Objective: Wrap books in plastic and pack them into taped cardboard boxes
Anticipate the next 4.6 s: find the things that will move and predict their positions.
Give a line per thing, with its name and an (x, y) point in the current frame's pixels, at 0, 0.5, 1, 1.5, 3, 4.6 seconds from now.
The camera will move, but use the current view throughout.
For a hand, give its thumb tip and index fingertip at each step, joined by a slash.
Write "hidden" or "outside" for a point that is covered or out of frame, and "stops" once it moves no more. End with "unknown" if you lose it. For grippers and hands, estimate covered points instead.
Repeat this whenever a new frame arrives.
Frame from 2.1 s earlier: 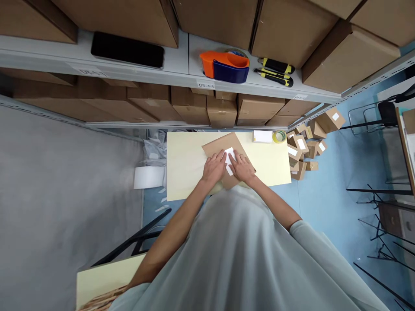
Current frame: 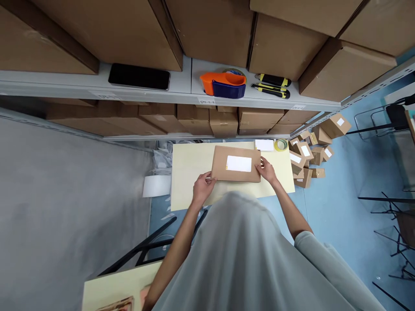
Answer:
taped cardboard box with white label: (237, 164) (237, 164) (234, 168) (235, 166) (235, 175) (231, 163)
left hand: (215, 178)/(212, 172) (218, 180)/(213, 170) (219, 172)/(215, 160) (233, 180)/(233, 166) (216, 171)/(212, 168) (210, 172)/(208, 166)
right hand: (257, 165)/(260, 156) (256, 174)/(257, 169) (252, 167)/(254, 158) (235, 178)/(234, 165) (249, 164)/(255, 165) unknown

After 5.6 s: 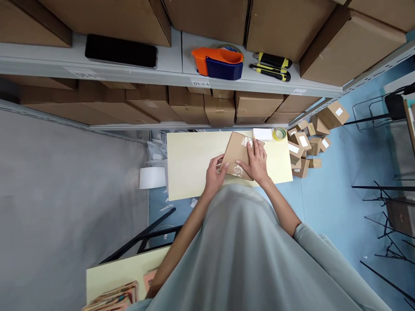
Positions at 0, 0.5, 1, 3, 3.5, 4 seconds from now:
taped cardboard box with white label: (240, 156) (246, 158) (256, 160) (330, 152) (335, 141) (332, 125)
left hand: (227, 162)/(224, 155) (217, 162)/(221, 161) unknown
right hand: (237, 159)/(246, 142) (255, 157)/(254, 145) (269, 165)/(275, 152) unknown

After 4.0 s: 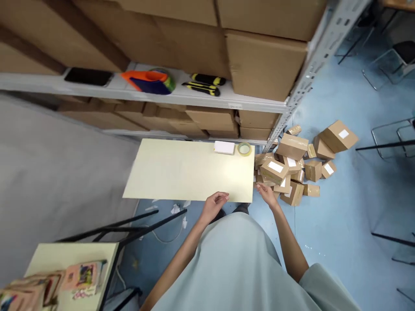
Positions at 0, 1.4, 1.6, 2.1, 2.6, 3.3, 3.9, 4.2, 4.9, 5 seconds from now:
orange paperback book: hidden outside outside outside outside (64, 248) (119, 191) (117, 185) (114, 175) (113, 173)
left hand: (229, 197)/(227, 200) outside outside outside outside (10, 288)/(35, 272) (83, 195)/(103, 196) (82, 189)/(112, 183) (73, 184)/(104, 177) (76, 183)/(103, 179)
right hand: (257, 185)/(255, 185) outside outside outside outside (68, 244)/(94, 231) (120, 193)/(140, 186) (112, 189)/(134, 181) (112, 180)/(131, 171) (112, 178)/(131, 169)

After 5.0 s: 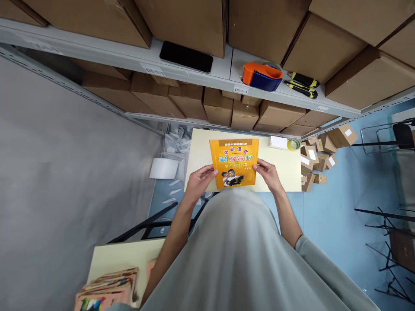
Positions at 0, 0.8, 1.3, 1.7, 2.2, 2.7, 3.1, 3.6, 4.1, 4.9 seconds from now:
orange paperback book: (234, 162) (236, 160) (236, 164) (234, 169) (234, 172) (236, 178) (235, 178) (231, 165) (232, 162) (238, 168)
left hand: (218, 172)/(217, 168) (228, 164)/(221, 166) (236, 170)/(232, 168) (218, 173)/(222, 173) (219, 179)/(215, 172) (217, 174)/(213, 177) (218, 174)/(215, 172) (220, 171)/(217, 173) (232, 173)/(231, 172) (224, 176)/(218, 172)
right hand: (254, 166)/(250, 159) (253, 159)/(254, 152) (236, 177)/(233, 170) (251, 180)/(244, 173) (249, 176)/(246, 174) (249, 171)/(247, 168) (251, 169)/(249, 165) (248, 166)/(247, 164) (234, 178)/(233, 172) (253, 173)/(251, 171)

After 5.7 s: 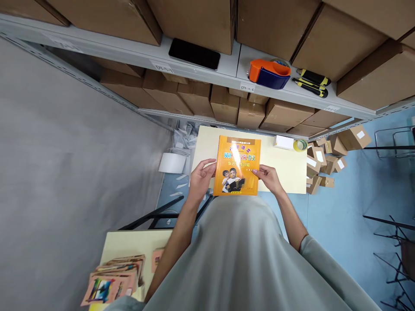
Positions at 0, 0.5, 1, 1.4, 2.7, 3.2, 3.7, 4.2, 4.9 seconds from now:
orange paperback book: (237, 166) (237, 166) (234, 171) (236, 172) (211, 145) (211, 150) stops
translucent plastic wrapping sheet: hidden hidden hidden hidden (205, 169) (212, 173) (215, 171) (214, 175) (213, 182)
left hand: (217, 166)/(214, 165) (218, 170)/(212, 175) (220, 173)/(219, 164) (222, 169)/(218, 176) (197, 156)/(197, 150) (191, 170)/(191, 170) (190, 171)/(191, 172) (185, 170)/(186, 172) (185, 185)/(184, 187)
right hand: (252, 171)/(250, 170) (252, 170)/(250, 171) (252, 167)/(249, 167) (258, 159)/(251, 172) (220, 152)/(220, 151) (240, 166)/(242, 167) (239, 170)/(238, 170) (239, 169)/(239, 169) (240, 181)/(240, 175)

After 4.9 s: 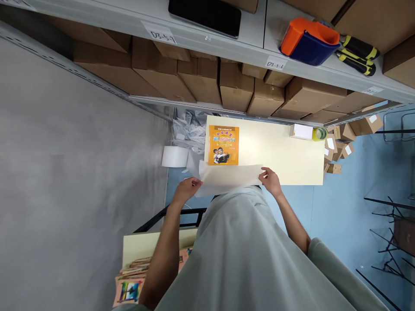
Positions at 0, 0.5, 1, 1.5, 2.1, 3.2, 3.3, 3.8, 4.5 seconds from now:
orange paperback book: (224, 145) (224, 145) (224, 145) (224, 145) (224, 145) (224, 145) (224, 145) (228, 145) (236, 140)
translucent plastic wrapping sheet: (230, 178) (239, 168) (278, 166) (281, 163) (274, 164) (247, 162) (246, 162) (248, 161) (258, 161)
left hand: (200, 182)/(200, 184) (206, 173)/(203, 176) (259, 170)/(254, 173) (271, 168)/(269, 169) (250, 166)/(249, 165) (209, 156)/(208, 156) (209, 156)/(210, 156) (211, 149)/(209, 145) (230, 134)/(228, 133)
right hand: (261, 176)/(260, 170) (280, 168)/(279, 158) (331, 170)/(332, 163) (322, 165)/(321, 162) (310, 163)/(308, 160) (239, 156)/(240, 157) (240, 156)/(239, 157) (241, 151)/(240, 150) (235, 159)/(234, 156)

